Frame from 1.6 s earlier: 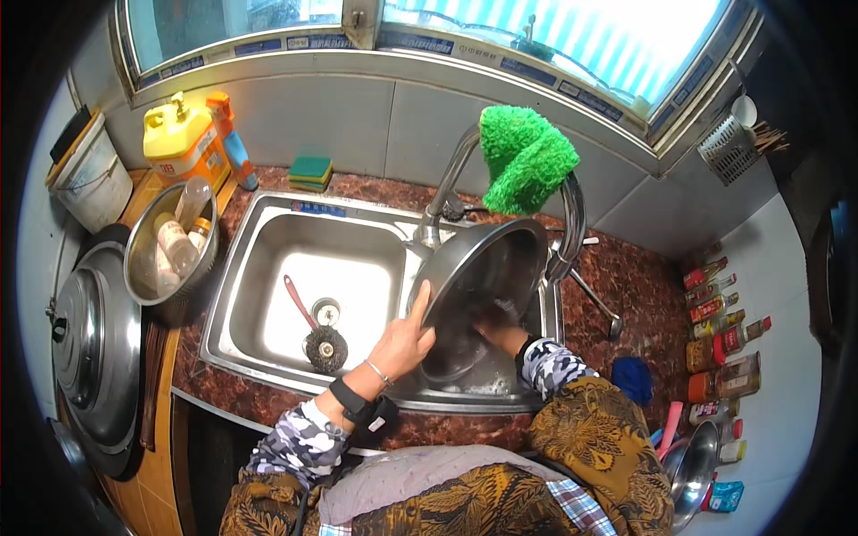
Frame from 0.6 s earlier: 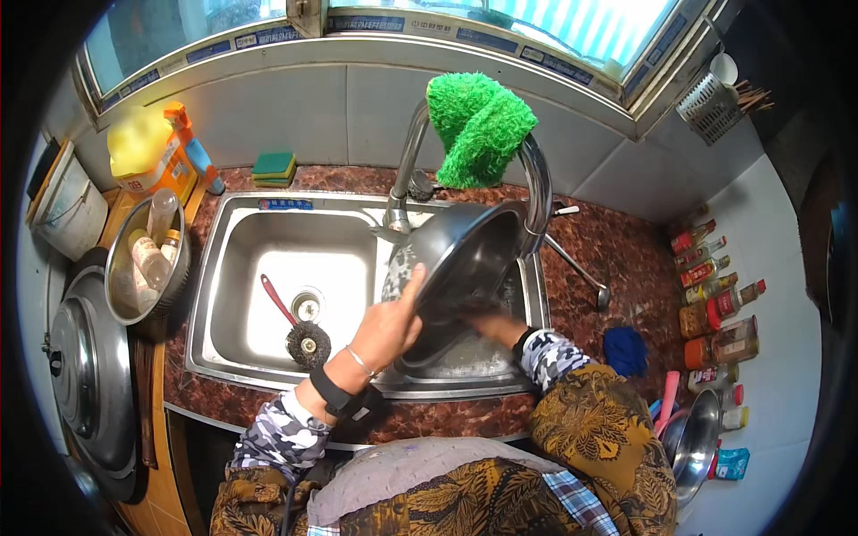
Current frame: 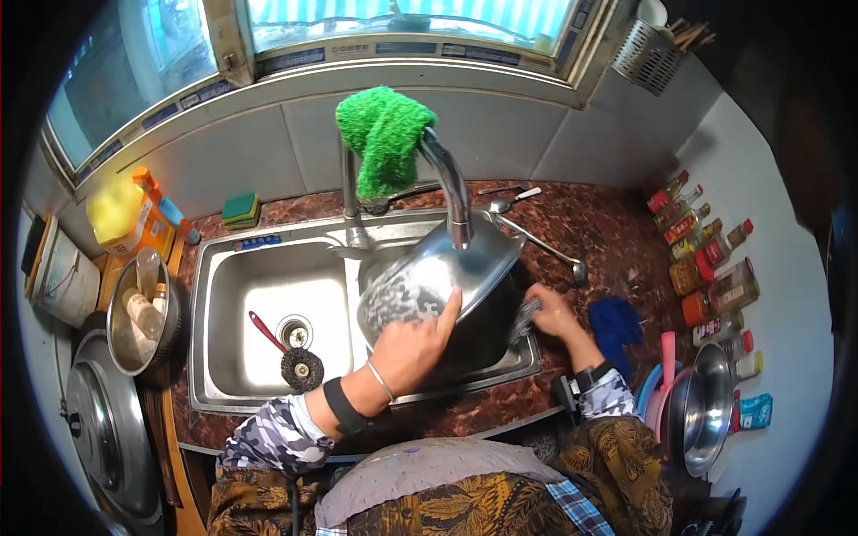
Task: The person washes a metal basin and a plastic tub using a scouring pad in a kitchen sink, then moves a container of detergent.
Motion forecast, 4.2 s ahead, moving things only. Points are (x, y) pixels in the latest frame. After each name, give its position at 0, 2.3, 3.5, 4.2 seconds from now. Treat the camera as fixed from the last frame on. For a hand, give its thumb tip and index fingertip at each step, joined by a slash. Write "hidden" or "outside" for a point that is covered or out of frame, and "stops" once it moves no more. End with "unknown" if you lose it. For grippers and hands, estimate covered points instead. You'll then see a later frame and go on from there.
large stainless steel basin: (442, 284) (465, 320) (490, 299) (509, 289)
left hand: (430, 333)/(454, 290) (501, 297)/(515, 272) (490, 363)/(522, 335) (541, 209)/(528, 186)
right hand: (537, 313)/(528, 298) (534, 309)/(534, 295) (516, 336)/(531, 316) (555, 367)/(568, 345)

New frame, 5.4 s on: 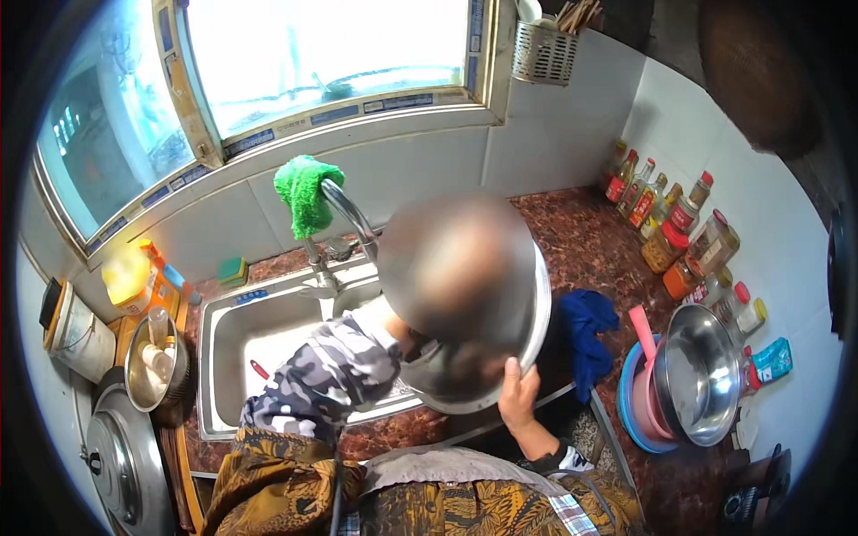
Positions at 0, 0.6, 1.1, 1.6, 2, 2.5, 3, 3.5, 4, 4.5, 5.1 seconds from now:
large stainless steel basin: (472, 315) (541, 310) (539, 314) (511, 315) (505, 330) (532, 322) (503, 322) (505, 322) (509, 334) (506, 330) (472, 323)
steel wool scouring pad: hidden (548, 262) (555, 307) (509, 217) (480, 230) (488, 273) (454, 269) (469, 251) (419, 290) (396, 384) (465, 292)
left hand: (504, 250)/(491, 229) (550, 293)/(539, 236) (548, 333)/(550, 270) (502, 224)/(493, 212) (482, 237)/(477, 233) (502, 297)/(492, 258) (467, 277)/(458, 253) (489, 266)/(483, 240) (419, 292)/(426, 286) (402, 375)/(405, 363) (468, 310)/(469, 278)
right hand: (513, 362)/(510, 361) (567, 381)/(559, 383) (564, 394)/(560, 389) (536, 417)/(536, 407) (562, 421)/(560, 403) (602, 372)/(600, 360) (574, 359)/(565, 356) (571, 353)/(559, 345) (583, 361)/(573, 355) (587, 353)/(577, 344) (547, 322)/(537, 319)

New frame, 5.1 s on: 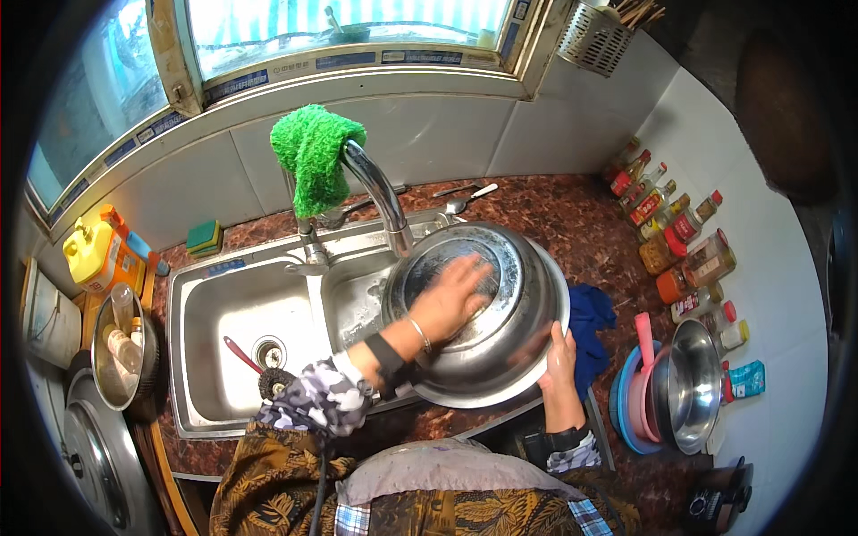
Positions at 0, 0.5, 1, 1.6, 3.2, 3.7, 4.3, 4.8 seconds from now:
large stainless steel basin: (476, 312) (469, 312) (467, 309) (465, 315) (498, 296) (467, 311) (467, 308) (458, 308)
steel wool scouring pad: (477, 281) (462, 258) (444, 238) (509, 294) (386, 336) (463, 337) (448, 333) (524, 295)
left hand: (479, 302)/(482, 266) (460, 273)/(466, 242) (452, 260)/(457, 232) (498, 307)/(516, 276) (384, 342)/(383, 327) (463, 356)/(476, 330) (440, 352)/(462, 333) (521, 311)/(534, 289)
right hand: (556, 319)/(544, 313) (549, 319)/(538, 314) (544, 320)/(532, 317) (542, 330)/(530, 329) (586, 311)/(575, 307) (550, 324)/(540, 321) (548, 325)/(539, 322) (537, 327)/(526, 324)

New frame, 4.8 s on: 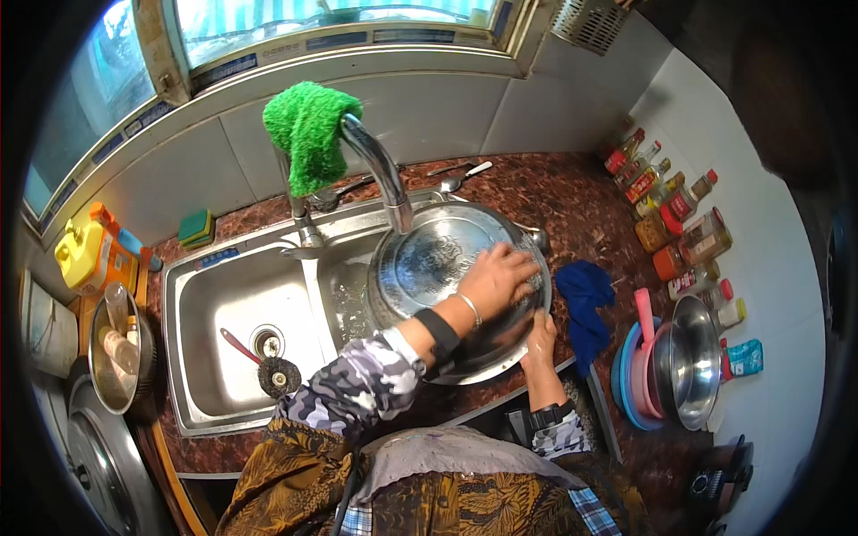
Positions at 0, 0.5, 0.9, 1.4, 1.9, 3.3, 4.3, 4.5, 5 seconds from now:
large stainless steel basin: (459, 288) (455, 299) (457, 296) (465, 289) (467, 292) (474, 301) (483, 296) (482, 294) (488, 304)
steel wool scouring pad: (527, 273) (403, 269) (409, 319) (423, 300) (428, 275) (366, 301) (415, 290) (415, 273) (428, 294)
left hand: (524, 290)/(537, 268) (414, 294)/(414, 265) (408, 336)/(409, 301) (426, 319)/(422, 285) (429, 301)/(430, 266) (372, 313)/(361, 293) (430, 317)/(419, 282) (436, 296)/(425, 263) (429, 304)/(424, 270)
right hand: (539, 307)/(528, 304) (540, 312)/(525, 312) (545, 308)/(534, 307) (550, 300)/(539, 301) (550, 302)/(543, 305) (559, 320)/(550, 317) (559, 317)/(547, 315) (562, 310)/(550, 307) (571, 297)/(555, 299)

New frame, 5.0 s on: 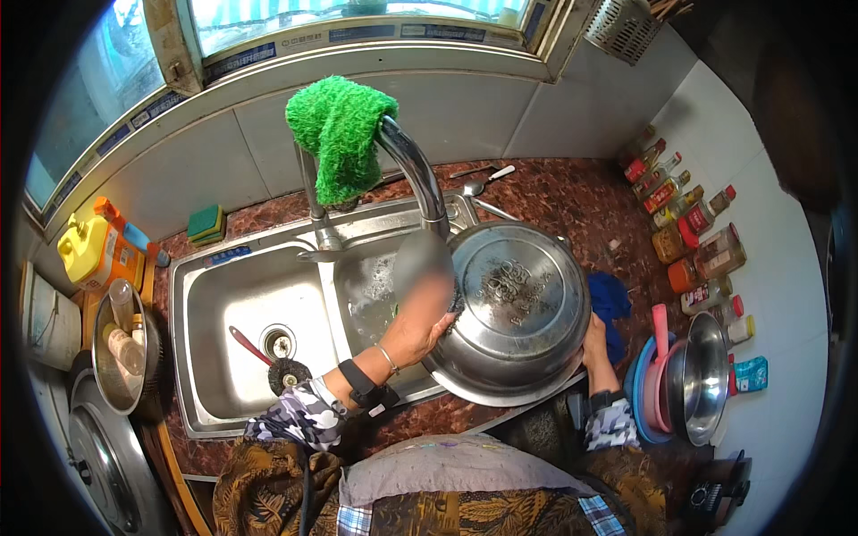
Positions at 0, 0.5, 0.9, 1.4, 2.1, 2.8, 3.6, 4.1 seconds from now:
large stainless steel basin: (507, 310) (503, 309) (510, 311) (513, 318) (520, 324) (527, 326) (518, 325) (500, 321)
steel wool scouring pad: (453, 303) (437, 268) (469, 302) (477, 300) (485, 305) (507, 263) (443, 321) (464, 271)
left hand: (454, 313)/(450, 277) (441, 271)/(434, 256) (474, 325)/(469, 286) (474, 329)/(482, 291) (481, 331)/(495, 297) (500, 271)/(512, 248) (439, 331)/(438, 305) (467, 288)/(467, 257)
right hand: (589, 307)/(573, 308) (587, 266)/(589, 261) (530, 314)/(542, 287) (534, 324)/(545, 295) (537, 335)/(542, 306) (543, 336)/(542, 310) (547, 329)/(545, 304) (514, 321)/(513, 294)

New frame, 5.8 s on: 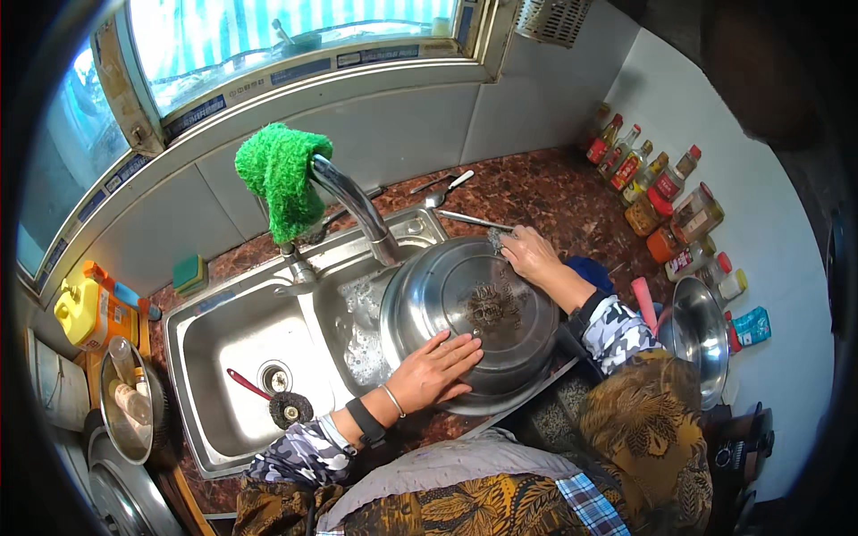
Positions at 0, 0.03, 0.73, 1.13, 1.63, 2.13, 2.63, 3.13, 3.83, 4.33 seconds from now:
steel wool scouring pad: (499, 241) (501, 241) (515, 253) (510, 249) (482, 277) (483, 310) (471, 320) (454, 303) (418, 289) (427, 294)
left hand: (467, 390)/(480, 353) (467, 390)/(480, 352) (467, 392)/(482, 352) (468, 393)/(484, 352) (465, 386)/(478, 345) (466, 384)/(479, 345) (461, 381)/(479, 351) stops
right hand: (486, 263)/(482, 252) (492, 262)/(487, 250) (524, 271)/(516, 257) (517, 266)/(507, 252) (492, 304)/(483, 288) (487, 326)/(473, 312) (480, 333)/(465, 323) (467, 317)/(452, 308) (435, 296)/(428, 286) (439, 314)/(429, 305)

